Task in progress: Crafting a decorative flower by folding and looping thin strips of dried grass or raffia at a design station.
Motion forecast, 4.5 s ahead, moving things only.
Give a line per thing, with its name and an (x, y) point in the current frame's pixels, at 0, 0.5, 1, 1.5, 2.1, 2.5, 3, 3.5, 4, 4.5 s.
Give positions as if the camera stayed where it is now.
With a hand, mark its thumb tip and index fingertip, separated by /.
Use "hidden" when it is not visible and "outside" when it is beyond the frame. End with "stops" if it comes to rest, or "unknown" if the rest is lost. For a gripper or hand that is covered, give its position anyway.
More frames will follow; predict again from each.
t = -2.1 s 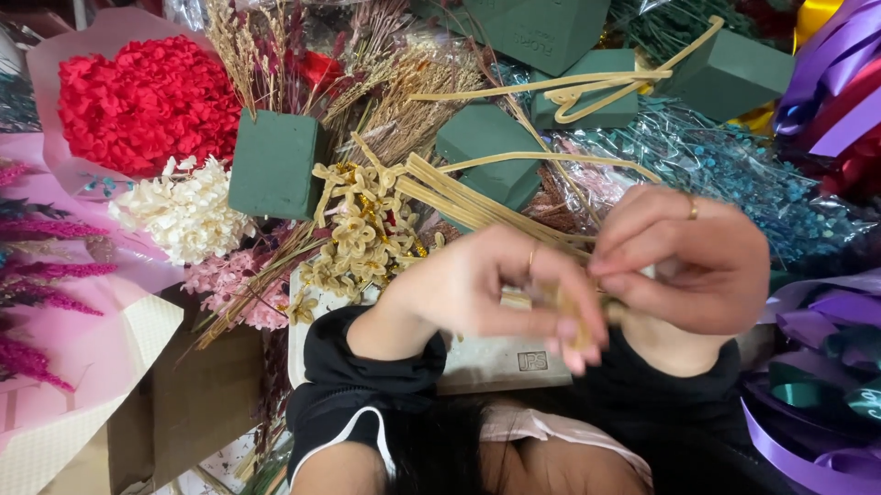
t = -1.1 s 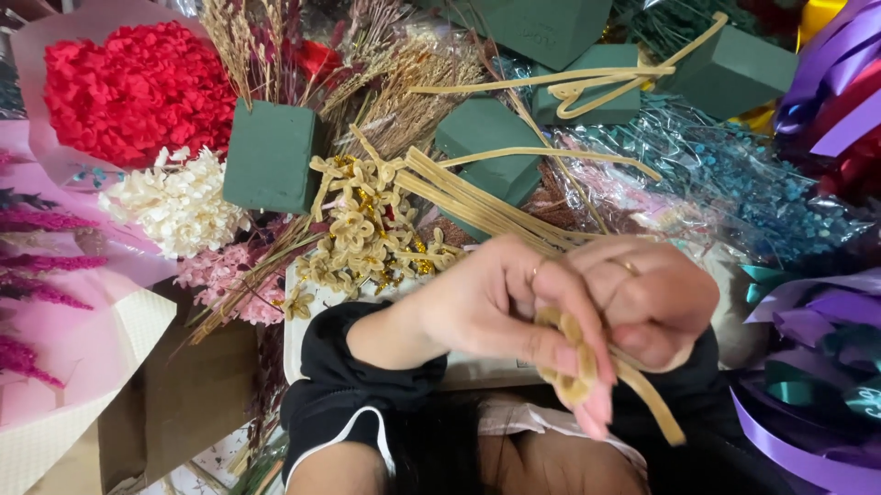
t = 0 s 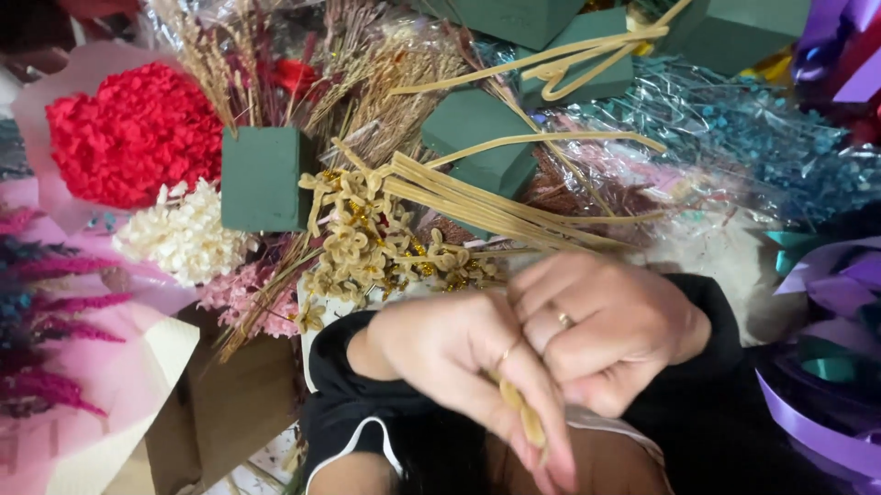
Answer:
tan pipe-cleaner flower: (520, 410) (503, 428) (514, 260) (549, 265) (576, 273) (556, 280) (563, 260) (580, 268) (488, 186) (476, 154)
left hand: (519, 463)/(568, 459) (508, 441)/(543, 448) (521, 264)/(529, 217) (521, 251)/(547, 237) (550, 278)/(574, 263) (527, 295)/(536, 294) (539, 251)/(564, 248) (554, 258)/(566, 259) (513, 206)/(531, 195) (504, 186)/(515, 176)
right hand: (556, 381)/(587, 367) (546, 384)/(548, 391) (520, 246)/(521, 219) (587, 297)/(593, 245) (594, 271)/(587, 258) (601, 283)/(594, 265) (614, 303)/(604, 233) (612, 250)/(589, 228) (513, 215)/(531, 178) (545, 174)/(545, 170)

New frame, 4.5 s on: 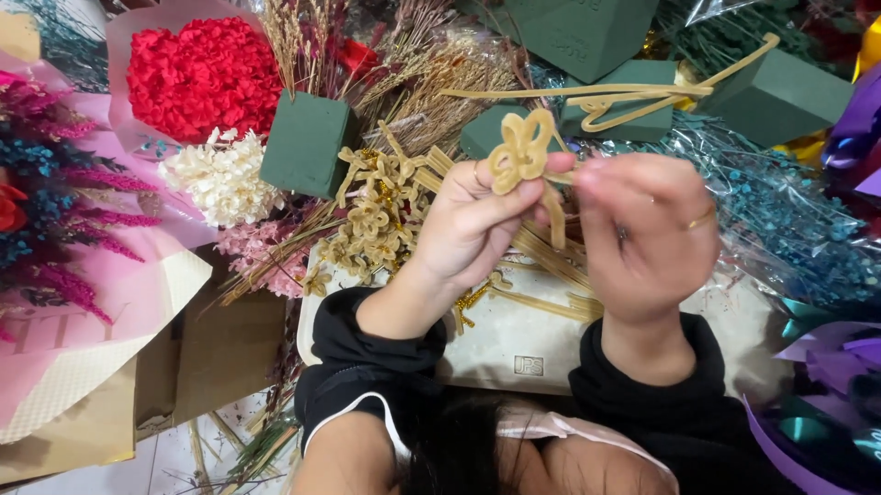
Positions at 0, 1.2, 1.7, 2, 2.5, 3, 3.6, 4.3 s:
tan pipe-cleaner flower: (522, 153) (495, 145) (518, 149) (529, 167) (498, 128) (544, 167) (575, 244) (562, 309)
left hand: (538, 190)/(552, 182) (525, 179)/(528, 168) (543, 182)/(547, 160) (535, 199)/(538, 187) (519, 158)/(530, 142) (551, 205)/(555, 195) (555, 255)/(571, 254) (549, 309)/(558, 305)
right hand: (581, 183)/(582, 178) (601, 171)/(597, 172) (567, 178)/(568, 176) (553, 207)/(549, 220) (525, 186)/(545, 175) (566, 197)/(565, 221) (534, 268)/(544, 248) (539, 308)/(553, 300)

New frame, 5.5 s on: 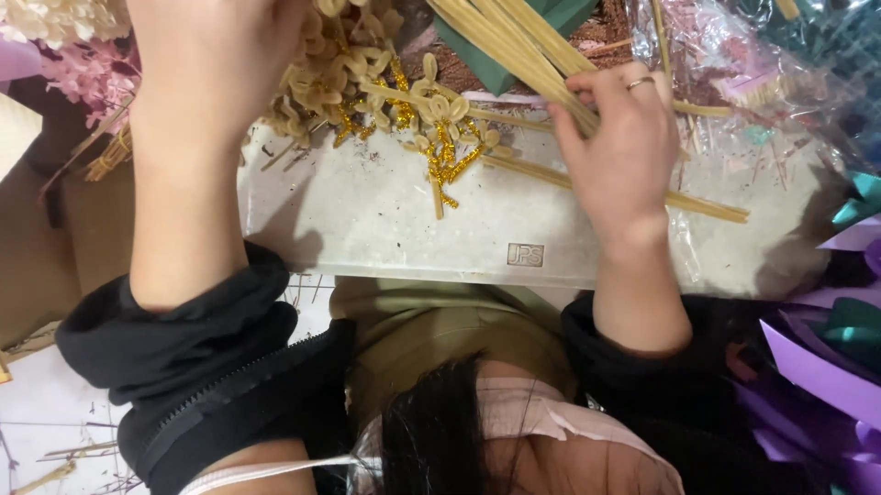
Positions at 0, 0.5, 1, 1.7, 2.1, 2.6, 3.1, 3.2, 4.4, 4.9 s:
tan pipe cleaner strip: (544, 58) (577, 26) (573, 2) outside outside outside outside outside outside outside
right hand: (550, 102)/(573, 90) (622, 59)/(621, 66) (657, 64)/(639, 39) outside outside outside outside outside outside unknown

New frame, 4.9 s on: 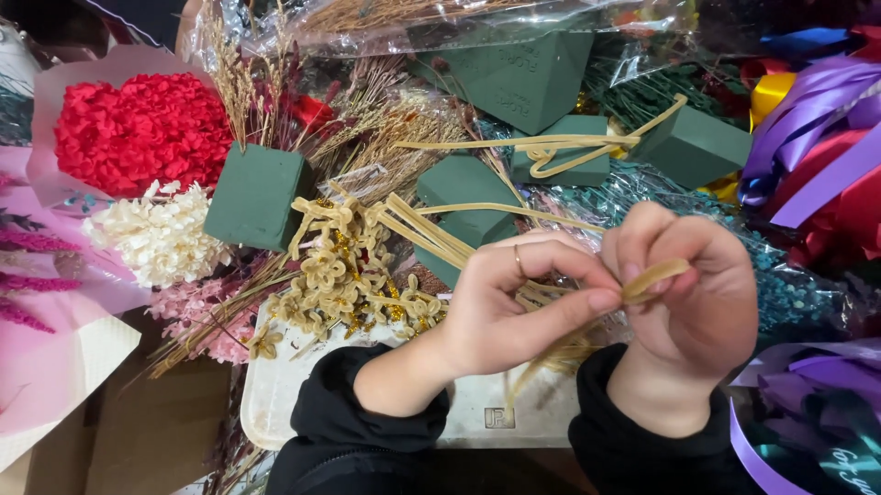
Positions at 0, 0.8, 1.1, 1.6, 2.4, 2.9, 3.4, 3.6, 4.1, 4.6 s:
tan pipe cleaner strip: (644, 283) (596, 231) (599, 243) (622, 269) (597, 241) (610, 237) (620, 243) (624, 254) stops
left hand: (611, 301)/(611, 291) (580, 253)/(570, 219) (573, 252)/(583, 238) (594, 279)/(606, 272) (569, 249)/(576, 237) (596, 246)/(605, 221) (596, 258)/(591, 245) (601, 268)/(596, 254) (595, 275)/(591, 258) (593, 267)/(589, 257)
right hand: (679, 273)/(654, 291) (582, 269)/(602, 243) (583, 276)/(603, 256) (653, 258)/(637, 261) (570, 275)/(597, 244) (624, 213)/(635, 224) (640, 252)/(648, 223) (644, 254)/(634, 252) (643, 273)/(638, 261) (617, 286)/(639, 227)

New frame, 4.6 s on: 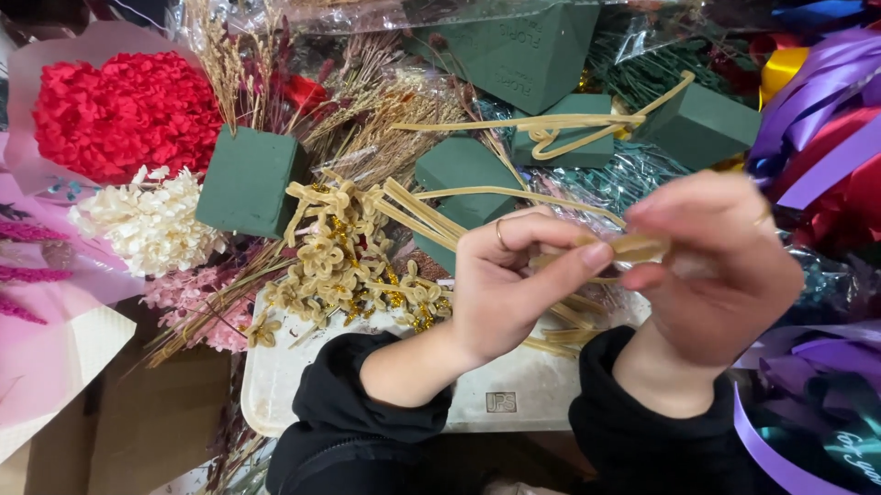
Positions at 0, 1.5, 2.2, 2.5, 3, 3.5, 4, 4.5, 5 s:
tan pipe cleaner strip: (630, 249) (629, 255) (680, 362) (655, 327) (596, 220) (617, 237) (623, 310) (642, 333) (652, 356)
left hand: (600, 257)/(597, 246) (593, 255)/(600, 273) (656, 367)/(653, 352) (636, 345)/(629, 342) (589, 254)/(581, 229) (573, 253)/(583, 243) (602, 320)/(598, 309) (618, 354)/(627, 314) (621, 359)/(630, 342)
right hand: (626, 276)/(649, 214) (622, 266)/(625, 260) (714, 383)/(708, 363) (688, 327)/(667, 315) (598, 241)/(625, 228) (635, 261)/(661, 251) (636, 314)/(633, 309) (697, 349)/(672, 324) (675, 381)/(665, 348)

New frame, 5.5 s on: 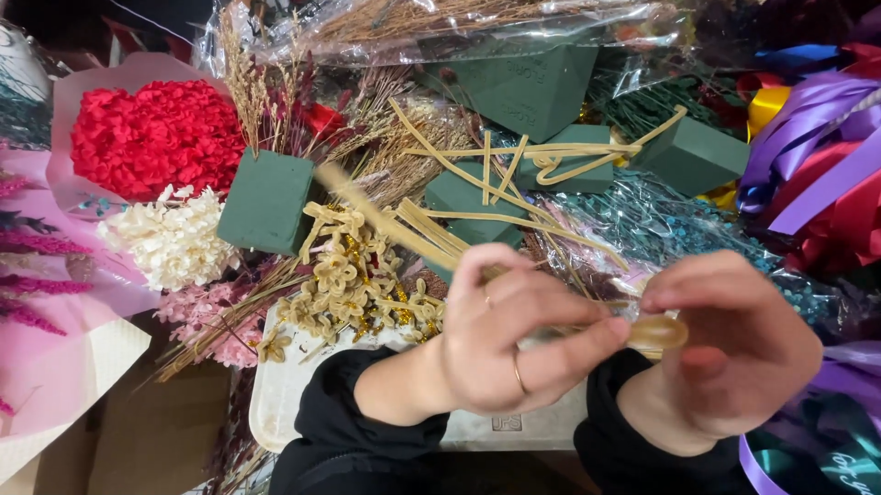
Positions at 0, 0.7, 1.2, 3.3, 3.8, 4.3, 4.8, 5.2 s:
tan pipe cleaner strip: (650, 333) (654, 313) (656, 380) (765, 443) (702, 379) (614, 289) (612, 263) (600, 258)
left hand: (599, 331)/(627, 327) (604, 334)/(629, 319) (627, 376)/(638, 372) (617, 336)/(627, 330) unknown
right hand: (696, 354)/(667, 297) (646, 318)/(653, 315) (670, 395)/(663, 363) outside unknown

